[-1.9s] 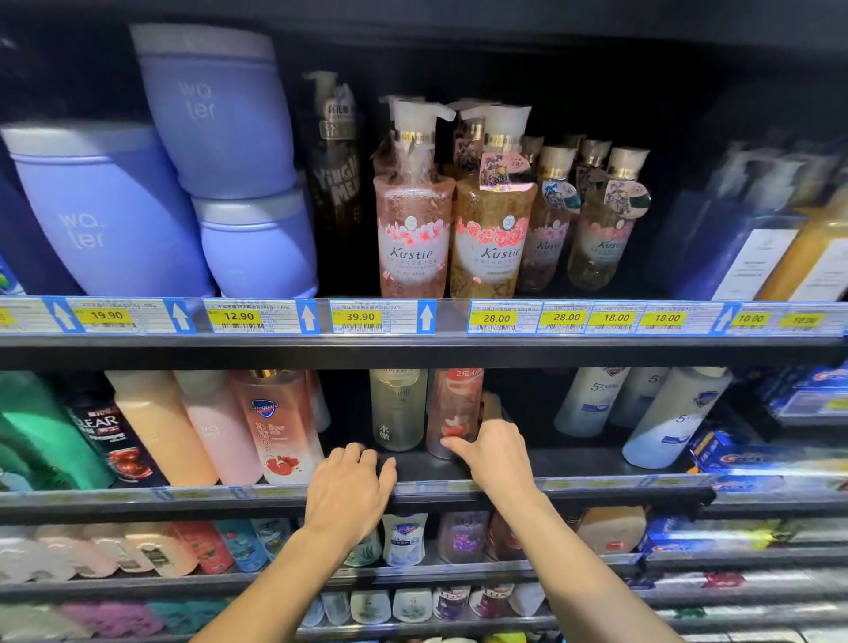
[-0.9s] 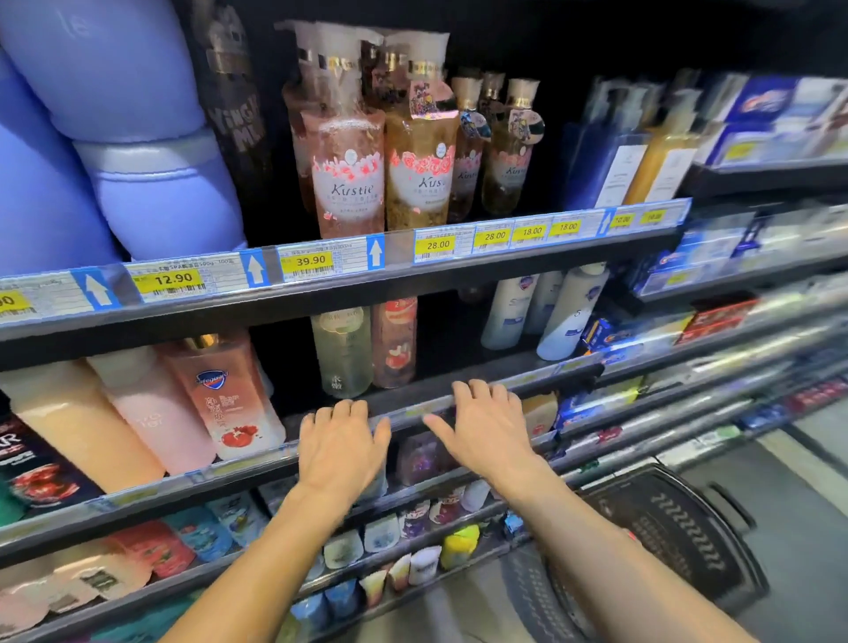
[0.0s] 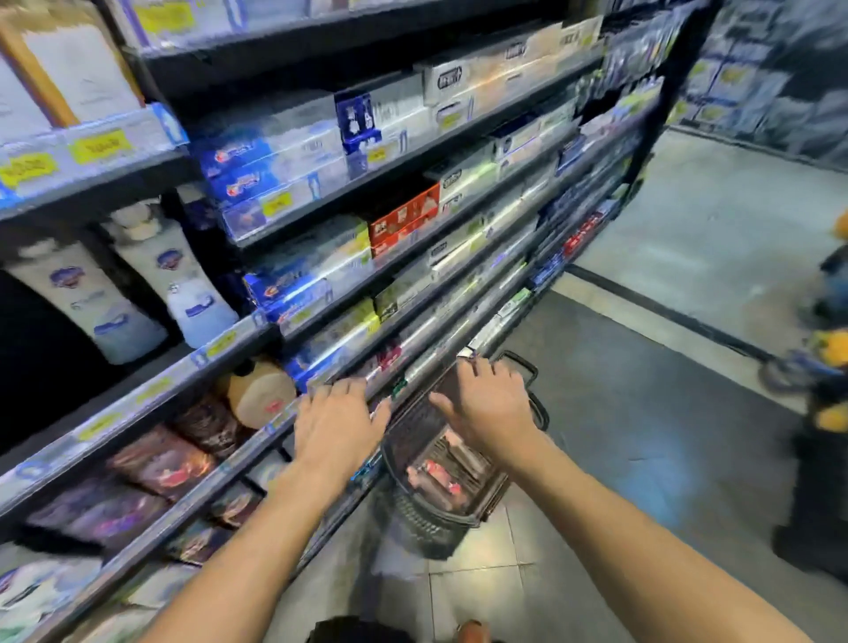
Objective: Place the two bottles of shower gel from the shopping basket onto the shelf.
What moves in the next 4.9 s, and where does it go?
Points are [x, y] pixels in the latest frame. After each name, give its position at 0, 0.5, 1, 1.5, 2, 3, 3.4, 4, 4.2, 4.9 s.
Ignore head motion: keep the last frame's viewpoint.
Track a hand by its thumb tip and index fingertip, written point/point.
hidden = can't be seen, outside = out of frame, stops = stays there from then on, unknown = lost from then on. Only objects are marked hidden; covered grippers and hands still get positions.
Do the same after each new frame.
pale pink pump bottle with round tag: [460, 457] [460, 457] [460, 457] [460, 457] [460, 457] [454, 442] [448, 384] [398, 273] [392, 258] [101, 614]
pink LUX pump bottle with red tag: hidden [477, 432] [477, 432] [477, 432] [477, 432] [478, 420] [479, 360] [452, 231] [442, 208] [252, 364]
left hand: [385, 401]/[360, 397] [431, 367]/[410, 369] [450, 382]/[433, 390] [465, 416]/[453, 431] [469, 435]/[460, 455] [463, 430]/[460, 435] [464, 381]/[442, 374] [422, 256]/[380, 253] [420, 232]/[364, 229] [173, 529]/outside
right hand: [431, 392]/[461, 363] [462, 364]/[481, 350] [475, 375]/[484, 364] [483, 407]/[494, 402] [475, 431]/[489, 429] [474, 424]/[481, 420] [479, 374]/[479, 361] [441, 240]/[434, 226] [439, 219]/[416, 199] [221, 441]/[199, 354]

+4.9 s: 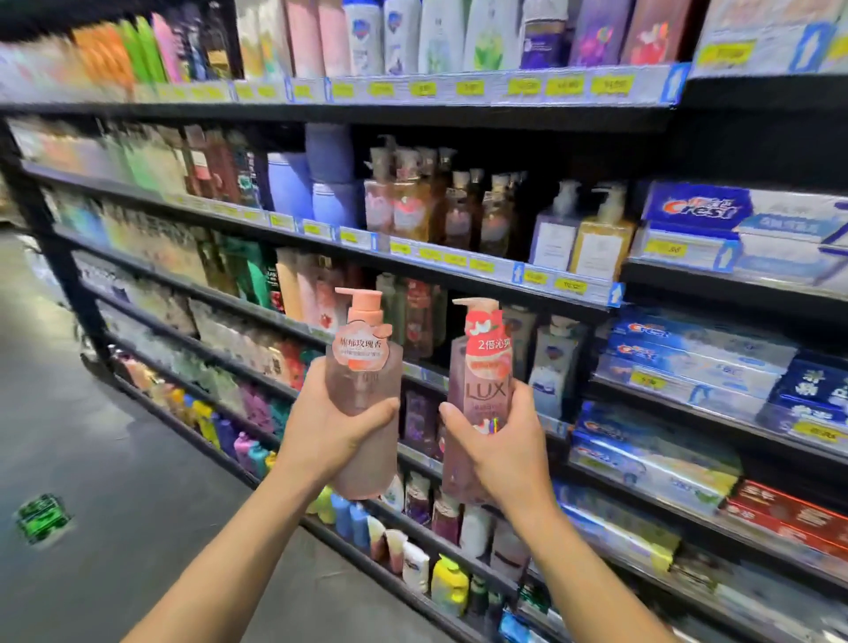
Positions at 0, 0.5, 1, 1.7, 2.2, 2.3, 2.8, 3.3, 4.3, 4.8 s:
pale pink pump bottle with round tag: [363, 400] [264, 342] [295, 290] [340, 293] [361, 308] [365, 309] [372, 315] stops
pink LUX pump bottle with red tag: [480, 404] [360, 348] [370, 308] [389, 307] [398, 311] [399, 312] [397, 314] [392, 302] [408, 328] [406, 328]
left hand: [391, 404]/[354, 360] [297, 349]/[272, 314] [319, 301]/[305, 269] [351, 318]/[351, 285] [372, 327]/[364, 308] [377, 325]/[367, 313] [373, 339]/[363, 326] [369, 342]/[368, 332] [366, 351]/[362, 345] [364, 349]/[360, 346]
right hand: [434, 409]/[475, 380] [325, 350]/[371, 329] [344, 311]/[378, 296] [369, 308]/[401, 298] [379, 314]/[411, 301] [378, 315]/[412, 302] [378, 318]/[411, 305] [374, 315]/[400, 293] [391, 343]/[420, 336] [397, 346]/[416, 340]

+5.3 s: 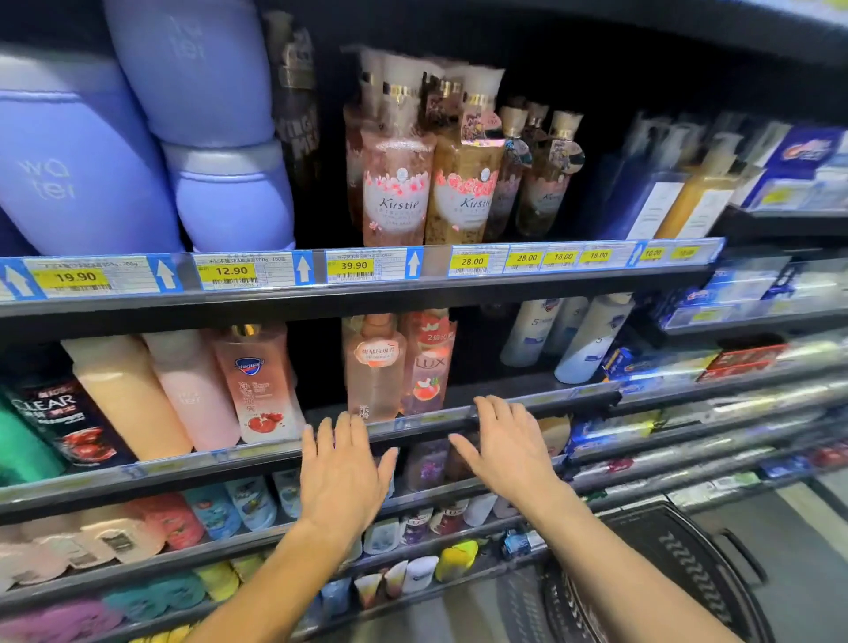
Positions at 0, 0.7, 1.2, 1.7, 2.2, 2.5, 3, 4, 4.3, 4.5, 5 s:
pale pink pump bottle with round tag: hidden hidden [572, 611] [572, 611] [572, 611] [572, 611] [571, 620] [574, 624] [571, 626] [575, 622] [635, 578]
pink LUX pump bottle with red tag: hidden hidden [592, 628] [592, 628] [592, 628] [592, 628] [592, 628] [591, 635] [589, 634] [602, 624] [670, 570]
left hand: [388, 450]/[348, 434] [647, 548]/[584, 519] [747, 548]/[691, 518] [709, 548]/[667, 534] [644, 589]/[607, 586] [609, 606]/[581, 608] [590, 617]/[564, 620] [586, 624]/[563, 615] [583, 624]/[561, 617] [588, 621]/[562, 613] [647, 589]/[640, 570]
right hand: [453, 429]/[480, 403] [678, 571]/[687, 548] [777, 565]/[784, 540] [741, 563]/[745, 549] [682, 590]/[684, 576] [650, 597]/[655, 585] [628, 598]/[632, 586] outside/[596, 617] outside/[592, 626] [599, 638]/[603, 612] [669, 588]/[668, 560]

